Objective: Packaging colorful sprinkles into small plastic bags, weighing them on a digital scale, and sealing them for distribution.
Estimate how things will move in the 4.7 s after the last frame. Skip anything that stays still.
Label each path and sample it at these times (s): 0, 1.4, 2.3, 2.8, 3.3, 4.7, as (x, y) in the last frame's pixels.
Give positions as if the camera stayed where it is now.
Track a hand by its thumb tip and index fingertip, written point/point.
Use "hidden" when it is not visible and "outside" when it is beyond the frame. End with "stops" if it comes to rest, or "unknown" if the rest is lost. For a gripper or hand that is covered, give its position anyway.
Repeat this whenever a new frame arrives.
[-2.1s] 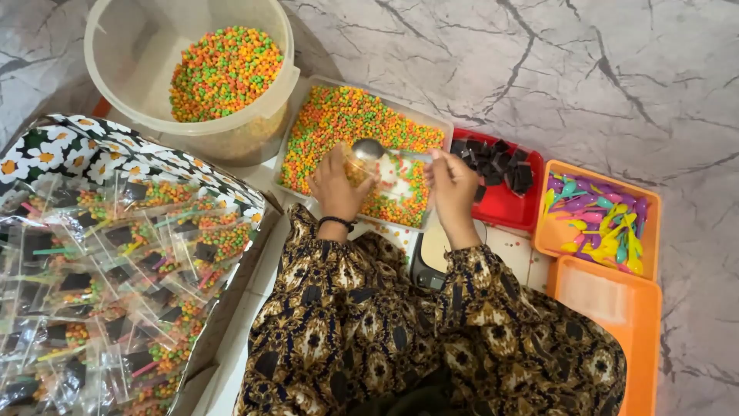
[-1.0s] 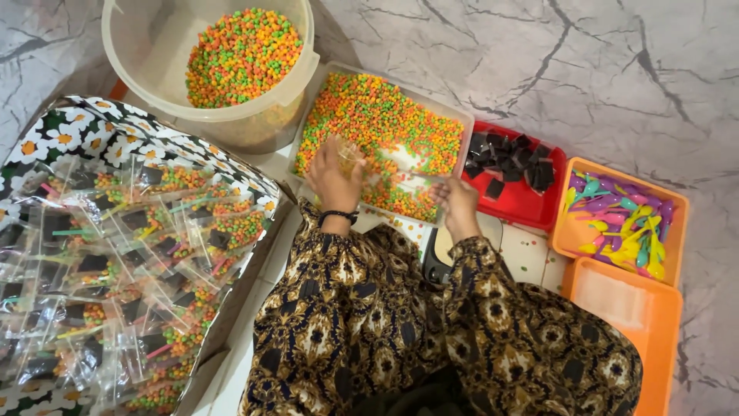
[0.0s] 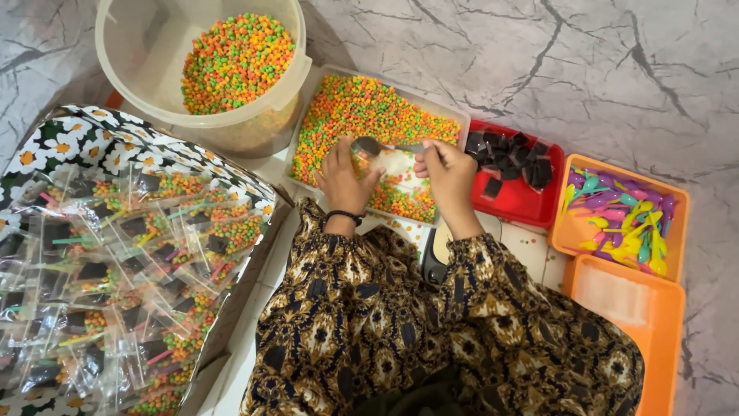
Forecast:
metal spoon: (396, 147) (415, 151) (419, 185) (418, 178) (407, 153) (402, 193)
small clear bag with sprinkles and a yellow spoon: (360, 165) (355, 162) (338, 153) (351, 159) (358, 162) (442, 228)
left hand: (382, 172)/(346, 138) (367, 173)/(340, 143) (360, 151)/(316, 130) (366, 166)/(334, 136) (377, 173)/(342, 139) (431, 258)/(415, 194)
right hand: (427, 146)/(423, 140) (461, 154)/(454, 154) (449, 192)/(444, 190) (456, 185)/(450, 187) (455, 165)/(448, 160) (473, 230)/(476, 222)

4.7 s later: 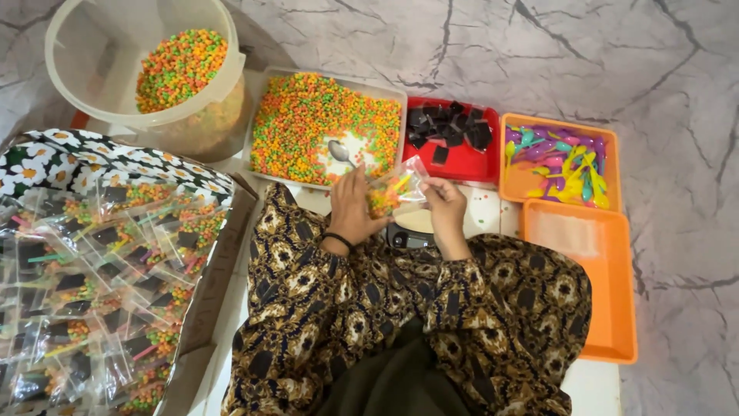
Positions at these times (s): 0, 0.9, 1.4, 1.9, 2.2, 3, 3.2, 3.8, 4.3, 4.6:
metal spoon: (354, 165) (354, 165) (354, 165) (358, 167) (356, 169) (343, 171) (353, 161) (349, 143) (350, 152) (351, 157)
small clear bag with sprinkles and a yellow spoon: (395, 190) (399, 190) (394, 186) (318, 154) (271, 155) (292, 151) (296, 155) (315, 156) (344, 157) (383, 201)
left hand: (391, 219)/(364, 161) (372, 198)/(359, 176) (385, 208)/(367, 161) (334, 171)/(306, 131) (300, 155)/(253, 138) (306, 162)/(268, 134) (310, 165)/(276, 137) (323, 172)/(295, 137) (365, 173)/(324, 135) (402, 215)/(382, 173)
right hand: (423, 186)/(425, 180) (431, 197)/(439, 188) (409, 201)/(409, 199) (395, 180)/(394, 177) (376, 183)/(378, 182) (361, 172)/(363, 174) (375, 163)/(378, 166) (373, 152)/(370, 148) (394, 171)/(396, 175) (382, 194)/(388, 185)

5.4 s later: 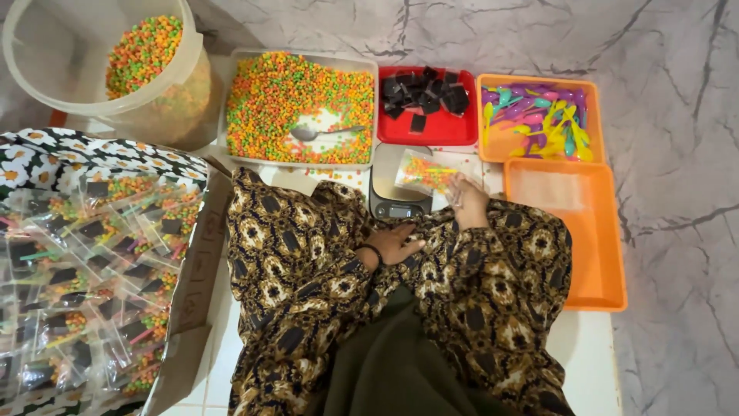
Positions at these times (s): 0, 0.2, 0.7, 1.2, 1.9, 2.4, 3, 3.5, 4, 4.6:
small clear bag with sprinkles and a yellow spoon: (425, 173) (418, 178) (406, 181) (405, 179) (407, 170) (407, 164) (363, 142) (348, 130) (351, 135) (362, 160)
small dark chocolate sachet: (418, 122) (418, 122) (418, 122) (418, 122) (418, 122) (418, 122) (418, 122) (415, 126) (423, 130) (392, 145)
left hand: (427, 242)/(415, 225) (432, 245)/(410, 227) (421, 236)/(398, 220) (419, 238)/(398, 239) (411, 224)/(397, 214) (388, 188)/(378, 160) (372, 162)/(359, 117) (367, 139)/(344, 109) (364, 142)/(345, 115) (382, 180)/(362, 139)
right hand: (457, 173)/(457, 173) (446, 175)/(449, 175) (440, 172)/(440, 182) (449, 180)/(442, 196) (439, 189)/(442, 179) (423, 180)/(424, 163) (397, 158)/(395, 143) (415, 139)/(419, 119) (419, 133)/(423, 128) (390, 152)/(402, 138)

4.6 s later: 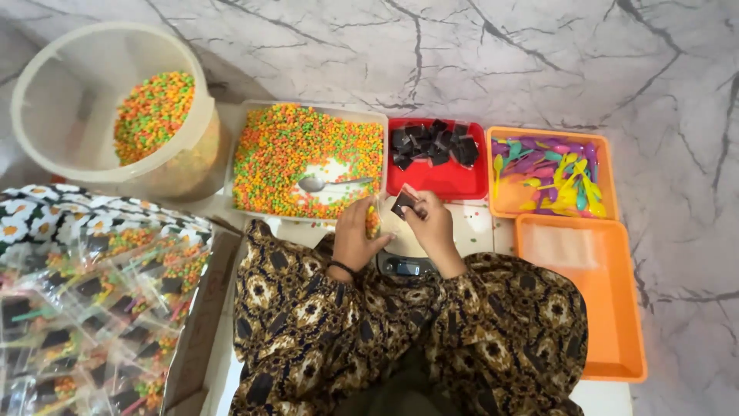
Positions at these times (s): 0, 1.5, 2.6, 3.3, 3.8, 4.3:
small clear bag with sprinkles and a yellow spoon: (373, 217) (387, 271) (391, 269) (392, 271) (401, 278) (406, 301)
small dark chocolate sachet: (405, 205) (402, 280) (391, 290) (390, 276) (406, 277) (416, 286)
left hand: (393, 240)/(374, 198) (397, 289)/(386, 247) (396, 277)/(384, 245) (397, 279)/(385, 246) (417, 302)/(404, 249) (412, 270)/(409, 264)
right hand: (403, 210)/(415, 196) (413, 281)/(401, 280) (370, 297)/(382, 273) (381, 287)/(393, 272) (417, 272)/(415, 268) (423, 275)/(433, 263)

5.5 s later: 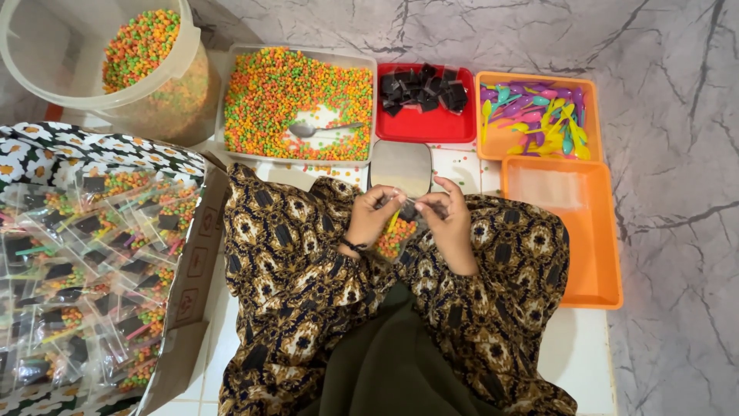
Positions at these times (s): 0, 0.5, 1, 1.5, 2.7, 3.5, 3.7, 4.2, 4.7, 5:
small clear bag with sprinkles and a yellow spoon: (397, 230) (399, 230) (384, 225) (216, 174) (124, 218) hidden hidden hidden hidden hidden
small dark chocolate sachet: (408, 213) (408, 214) (401, 210) (240, 165) hidden hidden hidden hidden hidden hidden
left hand: (406, 199)/(405, 194) (409, 201)/(406, 197) (404, 199)/(401, 194) (222, 169)/(219, 167) (211, 208)/(198, 190) (292, 188)/(282, 176) (288, 185)/(274, 177) (282, 180)/(269, 178) stops
right hand: (416, 206)/(434, 178) (416, 206)/(435, 178) (417, 207)/(442, 175) (446, 201)/(449, 193) (434, 205)/(437, 200) (528, 198)/(535, 184) (594, 223)/(601, 215) (567, 232)/(563, 234) (534, 211)/(539, 224) (530, 212)/(525, 214)

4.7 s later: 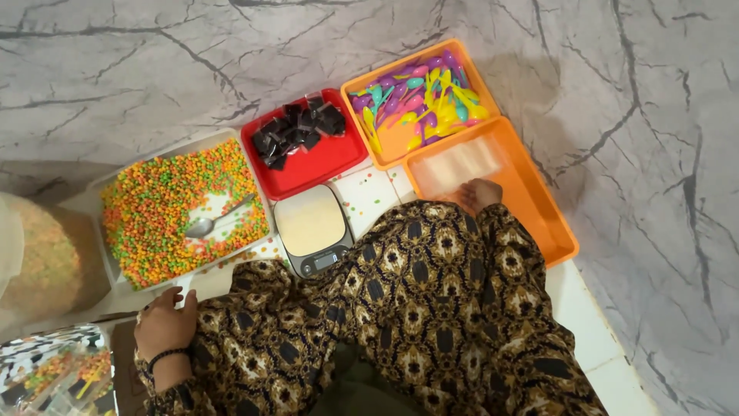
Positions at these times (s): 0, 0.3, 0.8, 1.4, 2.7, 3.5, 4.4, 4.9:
small empty clear plastic bag: (458, 165) (458, 165) (459, 170) (421, 156) (324, 280) (332, 272) (326, 255) (322, 254)
left hand: (193, 292)/(182, 293) (192, 291)/(181, 293) (191, 297)/(179, 298) (251, 279)/(243, 269) (324, 260)/(323, 263) (331, 255)/(329, 264) (338, 271)/(304, 228) (336, 262)/(306, 222)
right hand: (461, 185)/(473, 193) (463, 182)/(460, 186) (463, 179)/(468, 193) (438, 165)/(440, 164) (323, 275)/(321, 256) (340, 259)/(331, 253) (340, 248)/(332, 239) (327, 246)/(320, 242)

